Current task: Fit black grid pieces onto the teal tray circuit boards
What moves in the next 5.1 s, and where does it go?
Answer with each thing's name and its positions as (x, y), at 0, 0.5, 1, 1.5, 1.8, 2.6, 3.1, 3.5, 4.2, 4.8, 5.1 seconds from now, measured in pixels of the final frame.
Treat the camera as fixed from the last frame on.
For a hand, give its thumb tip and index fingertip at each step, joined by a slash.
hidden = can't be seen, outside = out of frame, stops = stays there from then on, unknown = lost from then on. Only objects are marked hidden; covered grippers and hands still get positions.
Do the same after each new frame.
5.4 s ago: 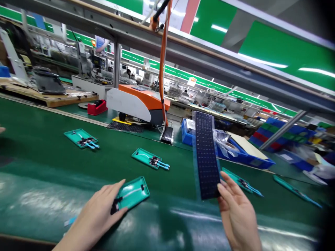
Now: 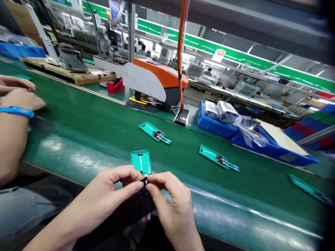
black grid sheet on clear backing: (128, 213) (127, 213) (127, 209) (82, 185) (91, 172) (86, 172) stops
teal tray with circuit board and blue cables: (142, 168) (142, 168) (142, 168) (142, 168) (142, 168) (142, 168) (146, 174) (154, 170) (162, 168) stops
left hand: (145, 182)/(140, 191) (144, 182)/(142, 189) (145, 182)/(145, 190) (115, 148)/(115, 151) (122, 143)/(121, 145) (136, 150)/(136, 150) (125, 199)/(139, 189) (136, 184)/(145, 180) (151, 183)/(159, 182) (154, 186)/(153, 185) (157, 186)/(157, 186)
right hand: (150, 186)/(145, 183) (151, 184)/(145, 183) (151, 185)/(148, 188) (167, 171)/(168, 174) (159, 177)/(160, 180) (158, 179)/(158, 181) (157, 183)/(157, 185) (169, 183)/(170, 189) (158, 197)/(159, 199) (168, 190)/(170, 194) (166, 191)/(165, 192)

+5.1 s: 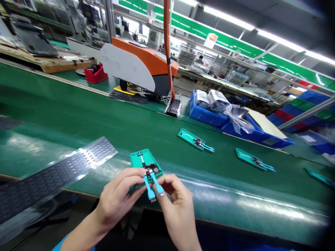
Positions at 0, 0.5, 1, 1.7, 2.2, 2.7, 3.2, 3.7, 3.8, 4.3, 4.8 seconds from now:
left hand: (145, 183)/(144, 183) (142, 183)/(151, 183) (143, 188)/(153, 185) (145, 184)/(153, 187) (146, 182)/(148, 188) (145, 182)/(152, 180) (146, 181)/(152, 180) stops
right hand: (155, 187)/(154, 188) (154, 182)/(153, 182) (155, 184)/(153, 185) (158, 184)/(157, 182) (156, 182)/(158, 183) (157, 180)/(157, 181) (155, 179)/(155, 182) (155, 179)/(154, 183) (155, 180)/(154, 183) (156, 188)/(151, 179) (155, 189)/(153, 180)

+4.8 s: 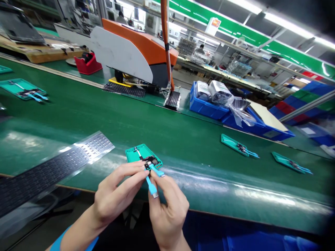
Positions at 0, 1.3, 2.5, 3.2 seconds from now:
left hand: (140, 177)/(149, 173) (139, 172)/(141, 173) stops
right hand: (154, 184)/(150, 176) (150, 171)/(148, 162) stops

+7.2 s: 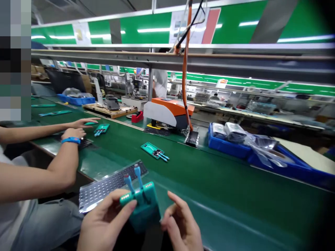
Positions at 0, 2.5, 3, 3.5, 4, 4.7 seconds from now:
black grid sheet on clear backing: (109, 187) (109, 187) (109, 187) (109, 187) (111, 189) (143, 198)
teal tray with circuit board and blue cables: (142, 207) hidden hidden (148, 132) (153, 136) (153, 136)

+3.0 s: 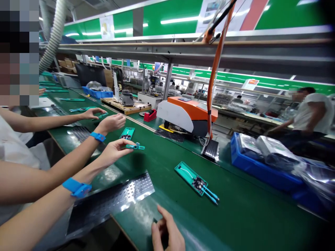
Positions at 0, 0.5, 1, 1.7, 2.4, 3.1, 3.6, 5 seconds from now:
black grid sheet on clear backing: (111, 203) (111, 203) (110, 202) (143, 236) (143, 247) outside outside (119, 217)
teal tray with circuit board and blue cables: hidden (160, 148) (167, 157) stops

